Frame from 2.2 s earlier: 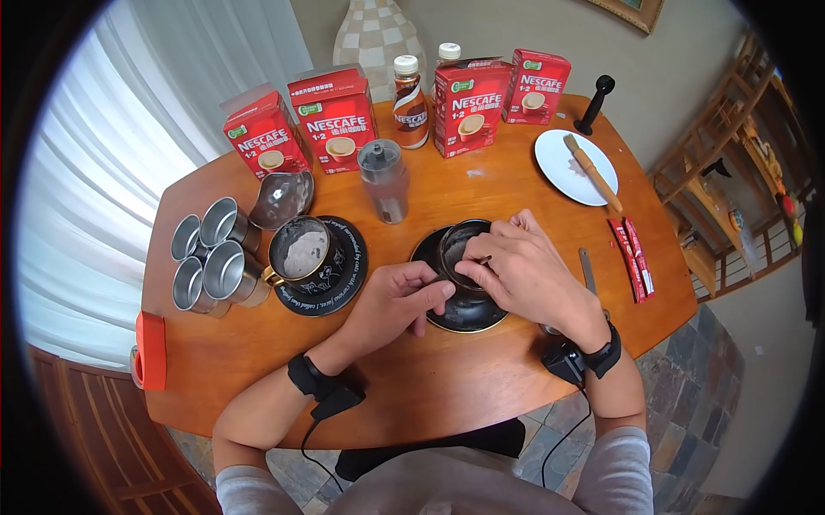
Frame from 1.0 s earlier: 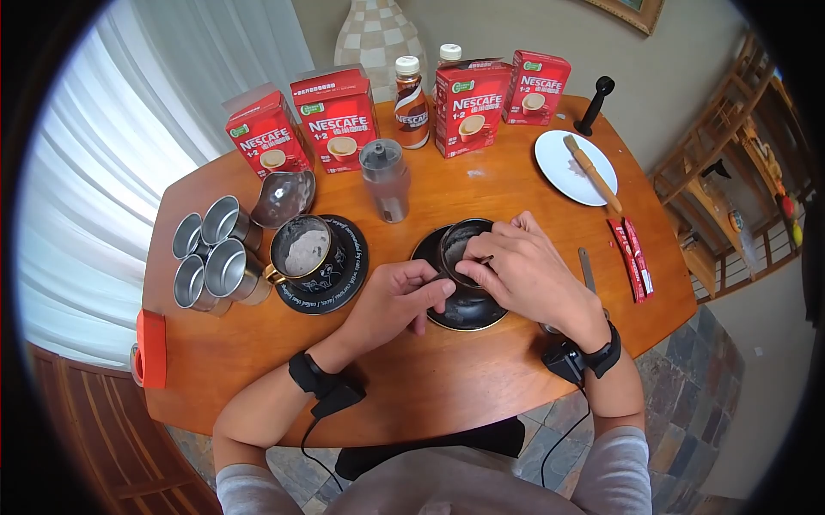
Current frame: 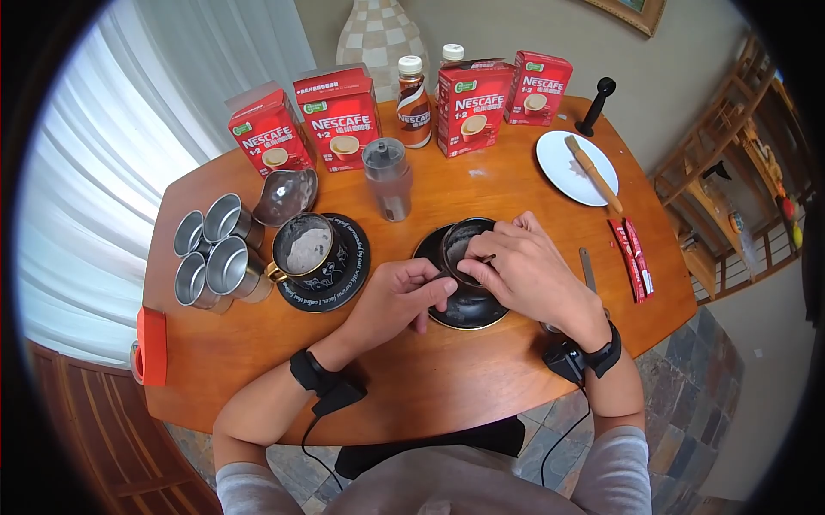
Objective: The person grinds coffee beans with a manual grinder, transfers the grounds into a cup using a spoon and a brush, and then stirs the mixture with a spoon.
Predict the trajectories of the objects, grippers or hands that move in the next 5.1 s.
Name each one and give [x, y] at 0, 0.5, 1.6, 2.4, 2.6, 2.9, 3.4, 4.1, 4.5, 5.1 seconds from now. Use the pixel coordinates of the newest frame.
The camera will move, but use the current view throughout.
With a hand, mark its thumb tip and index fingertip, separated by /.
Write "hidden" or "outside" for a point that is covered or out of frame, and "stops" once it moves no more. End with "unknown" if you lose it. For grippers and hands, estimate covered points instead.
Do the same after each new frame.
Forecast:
dark coffee cup: [473, 256] [473, 257] [473, 256] [473, 256] [473, 256] [473, 256] [483, 280] stops
small dark spoon: [483, 259] [483, 259] [485, 252] [485, 254] [486, 254] [485, 254] [487, 251] [489, 245] [491, 244] [498, 257]
right hand: [466, 268]/[475, 264] [467, 270]/[476, 264] [469, 259]/[478, 254] [469, 261]/[476, 255] [468, 262]/[475, 256] [468, 262]/[475, 257] [468, 260]/[480, 255] [467, 255]/[482, 249] [469, 253]/[484, 248] [481, 261]/[490, 259]

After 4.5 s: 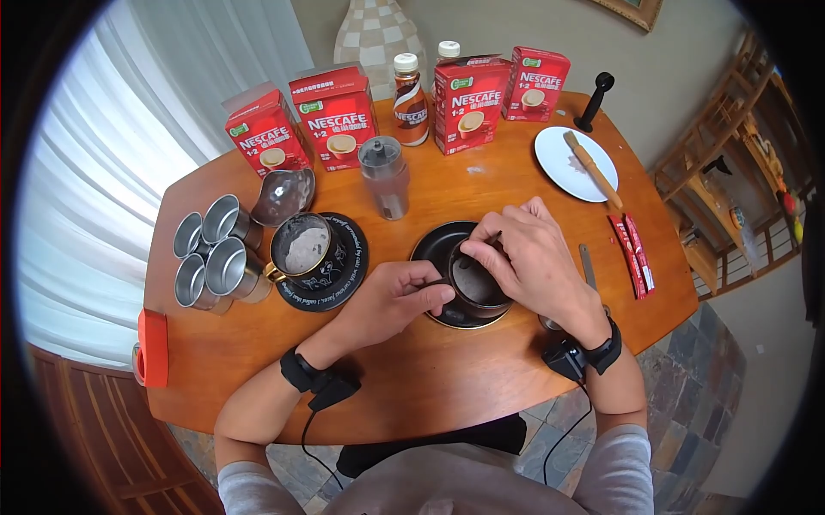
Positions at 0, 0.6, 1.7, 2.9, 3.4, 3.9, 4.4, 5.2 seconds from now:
small dark spoon: [489, 241] [496, 254] [492, 256] [498, 248] [493, 254] [491, 257] [489, 257] [489, 250]
right hand: [467, 251]/[481, 246] [478, 258]/[488, 257] [472, 263]/[480, 263] [480, 256]/[491, 252] [473, 261]/[482, 255] [468, 266]/[476, 262] stops

